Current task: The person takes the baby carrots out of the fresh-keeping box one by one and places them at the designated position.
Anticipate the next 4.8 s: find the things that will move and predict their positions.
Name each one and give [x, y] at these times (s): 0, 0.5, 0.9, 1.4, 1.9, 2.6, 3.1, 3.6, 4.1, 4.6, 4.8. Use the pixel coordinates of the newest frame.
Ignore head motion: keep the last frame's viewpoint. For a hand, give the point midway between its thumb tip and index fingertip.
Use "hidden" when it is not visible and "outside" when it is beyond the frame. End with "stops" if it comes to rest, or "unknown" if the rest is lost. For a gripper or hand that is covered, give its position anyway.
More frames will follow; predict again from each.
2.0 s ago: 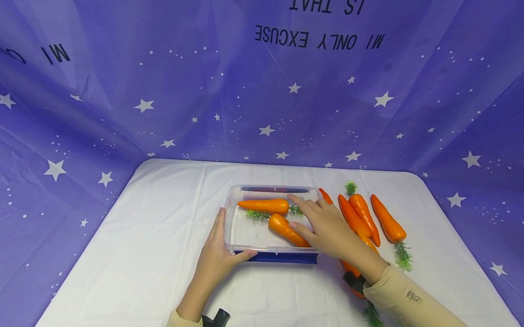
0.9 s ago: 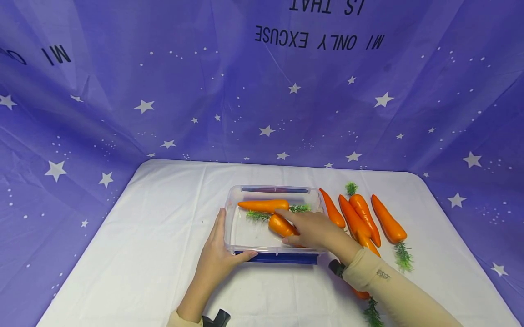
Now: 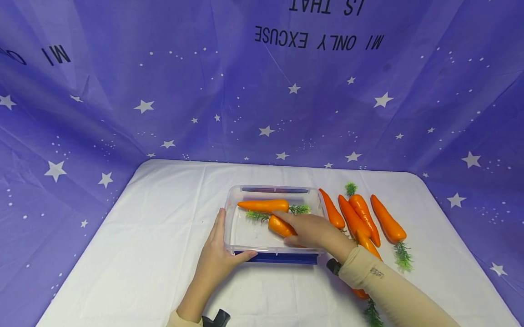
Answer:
orange carrot with green top: [287, 231] [287, 230] [286, 225] [291, 218] [308, 212] [365, 237] [402, 257] [407, 264] [406, 267] stops
right hand: [277, 228] [275, 226] [275, 222] [277, 212] [293, 205] [351, 223] [390, 243] [395, 251] [392, 254] stops

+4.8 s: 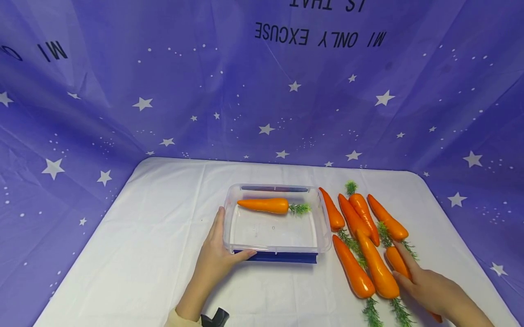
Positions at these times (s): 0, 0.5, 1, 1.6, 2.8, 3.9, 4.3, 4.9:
right hand: [392, 257] [394, 259] [396, 261] [402, 252] [293, 201] [264, 209] [263, 212] [265, 213]

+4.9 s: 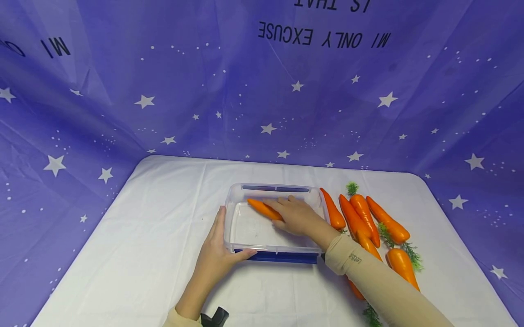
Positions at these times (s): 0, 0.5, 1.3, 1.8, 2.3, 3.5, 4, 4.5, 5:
orange carrot with green top: [269, 212] [270, 213] [274, 216] [275, 215] [285, 208] [414, 244] [432, 268] [428, 271] [421, 277]
right hand: [266, 213] [266, 213] [270, 217] [270, 213] [279, 206] [403, 240] [422, 263] [416, 266] [413, 270]

